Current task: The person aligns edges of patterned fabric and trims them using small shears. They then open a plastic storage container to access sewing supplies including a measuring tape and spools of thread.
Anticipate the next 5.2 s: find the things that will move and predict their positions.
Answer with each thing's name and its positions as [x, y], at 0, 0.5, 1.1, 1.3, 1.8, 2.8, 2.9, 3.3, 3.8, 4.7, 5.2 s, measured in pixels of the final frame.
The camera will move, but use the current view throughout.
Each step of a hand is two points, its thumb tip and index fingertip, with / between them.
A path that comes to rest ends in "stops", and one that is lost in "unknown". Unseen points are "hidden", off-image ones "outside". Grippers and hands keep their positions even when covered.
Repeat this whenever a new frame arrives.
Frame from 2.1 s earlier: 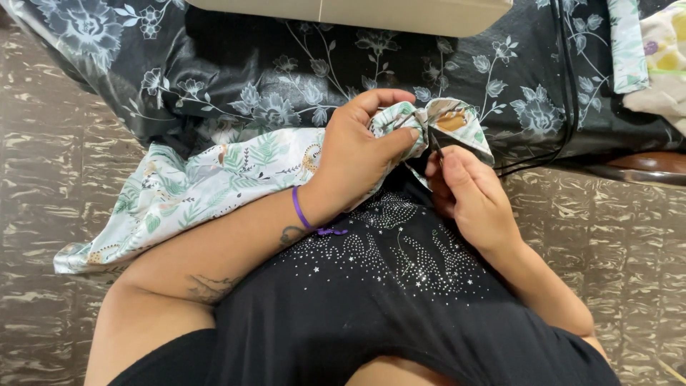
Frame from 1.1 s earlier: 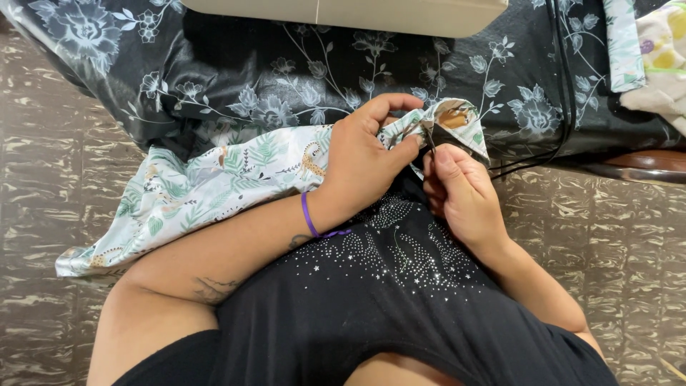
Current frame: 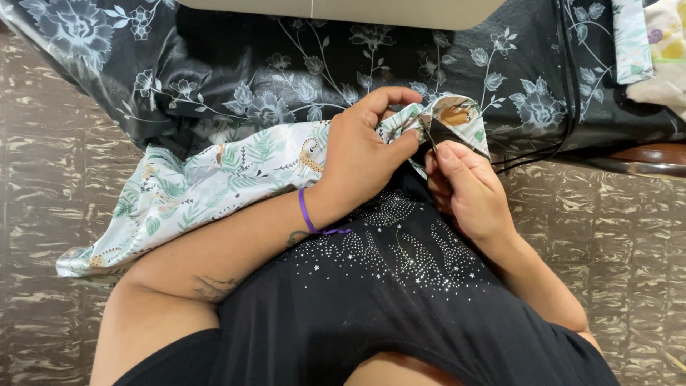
small yellow thread shears: [434, 147] [431, 143] [465, 144] [460, 139] [462, 119] [434, 157] stops
left hand: [411, 130]/[420, 96] [411, 133]/[422, 99] [415, 141]/[425, 109] [412, 141]/[423, 109] [415, 144]/[426, 107] [421, 141]/[421, 118] [421, 138]/[422, 116] stops
right hand: [444, 146]/[424, 168] [437, 144]/[425, 174] [433, 129]/[434, 132] [434, 126]/[429, 131] [433, 129]/[430, 131] [448, 157]/[425, 186] [449, 155]/[426, 185] stops

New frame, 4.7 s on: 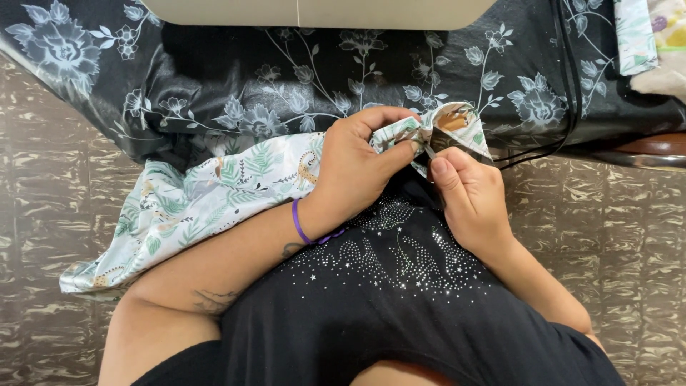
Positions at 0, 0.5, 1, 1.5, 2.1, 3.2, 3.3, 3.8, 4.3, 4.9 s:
small yellow thread shears: [431, 153] [430, 154] [434, 160] [431, 155] [432, 159] [477, 129] [479, 123] [479, 122] [438, 153] [434, 155]
left hand: [409, 140]/[417, 115] [411, 139]/[417, 113] [410, 140]/[419, 113] [410, 139]/[420, 113] [411, 141]/[415, 114] [414, 144]/[410, 155] [416, 143]/[412, 152] [418, 140]/[415, 149] [418, 135]/[410, 148] [419, 137]/[419, 143]
right hand: [441, 154]/[428, 179] [443, 152]/[425, 182] [447, 147]/[425, 179] [438, 153]/[427, 182] [427, 170]/[433, 185] [436, 136]/[436, 143] [438, 134]/[438, 143] [444, 133]/[441, 136] [449, 164]/[430, 187] [449, 158]/[431, 184]

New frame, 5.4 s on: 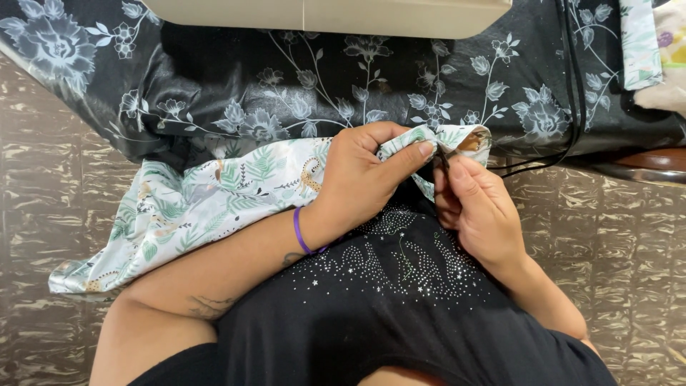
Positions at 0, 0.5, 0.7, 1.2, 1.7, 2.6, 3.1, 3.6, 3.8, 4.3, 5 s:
white leaf-patterned fabric: [247, 188] [247, 189] [246, 188] [245, 187] [245, 195] [213, 178] [234, 158] [228, 151] [228, 148] [218, 156] [215, 194]
small yellow thread shears: [445, 162] [446, 164] [449, 165] [485, 86] [510, 86] stops
clear plastic container of sewing supplies: hidden hidden hidden hidden hidden hidden hidden hidden hidden outside [401, 43]
left hand: [429, 144]/[427, 150] [429, 144]/[428, 150] [426, 137]/[424, 146] [420, 121]/[414, 128] [415, 128]/[408, 134] [357, 45]/[352, 60] [348, 23]/[342, 36] [341, 19]/[336, 30] [338, 20]/[331, 29] [348, 42]/[343, 53] [362, 150]/[345, 119]
right hand: [457, 163]/[442, 192] [460, 165]/[441, 191] [469, 164]/[441, 185] [499, 67]/[500, 55] [434, 116]/[431, 130] outside outside outside outside outside [402, 124]/[409, 127]

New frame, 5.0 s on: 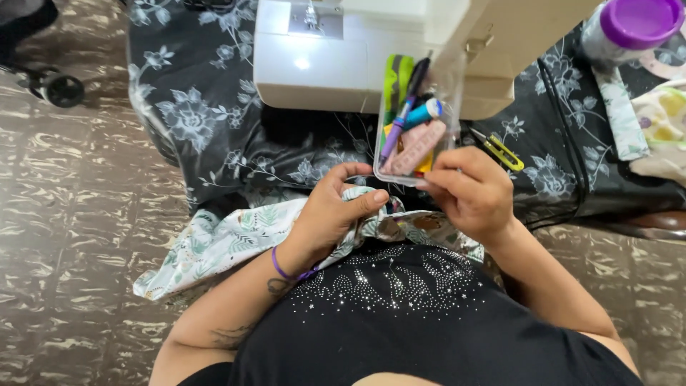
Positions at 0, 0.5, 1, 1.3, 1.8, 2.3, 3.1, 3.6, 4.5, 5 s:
white leaf-patterned fabric: [266, 227] [276, 225] [278, 216] [276, 215] [272, 215] [269, 215] [269, 212] [267, 211] [268, 211] [267, 217]
clear plastic container of sewing supplies: [418, 118] [433, 162] [413, 152] [404, 154] [405, 151] [403, 146] [406, 137] [405, 136] [404, 133] [406, 142]
left hand: [387, 195]/[372, 173] [395, 210]/[374, 202] [395, 224]/[393, 192] [396, 224]/[389, 192] [396, 218]/[392, 179] [398, 203]/[390, 164] [388, 182]/[387, 175] [386, 179]/[386, 173] [385, 178]/[386, 168] [387, 197]/[391, 182]
right hand: [419, 177]/[425, 179] [415, 218]/[420, 215] [431, 191]/[429, 187] [442, 171]/[428, 172] [432, 184]/[430, 166] [416, 189]/[428, 175] [415, 173]/[423, 162] [411, 169]/[418, 168] [430, 174]/[434, 157] [435, 185]/[435, 166]

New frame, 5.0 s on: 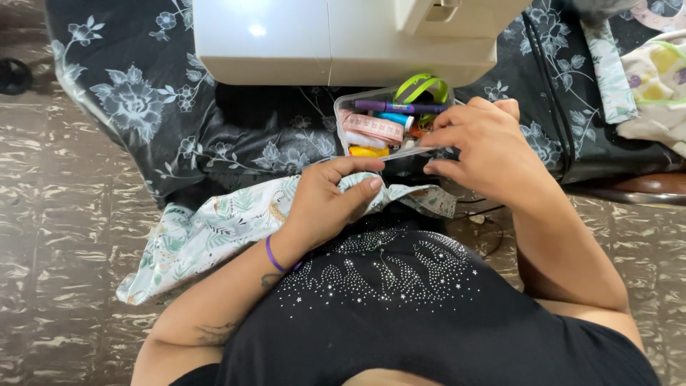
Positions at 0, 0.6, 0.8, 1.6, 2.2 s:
clear plastic container of sewing supplies: [394, 121] [398, 139] [398, 140] [394, 126] [386, 114]
left hand: [377, 185]/[380, 168] [381, 192]/[387, 169] [381, 194]/[387, 171] [376, 208]/[383, 186] [437, 296]/[420, 287]
right hand: [428, 166]/[427, 146] [411, 187]/[415, 168] [403, 191]/[406, 175] [410, 175]/[413, 159] [409, 120]/[407, 121]

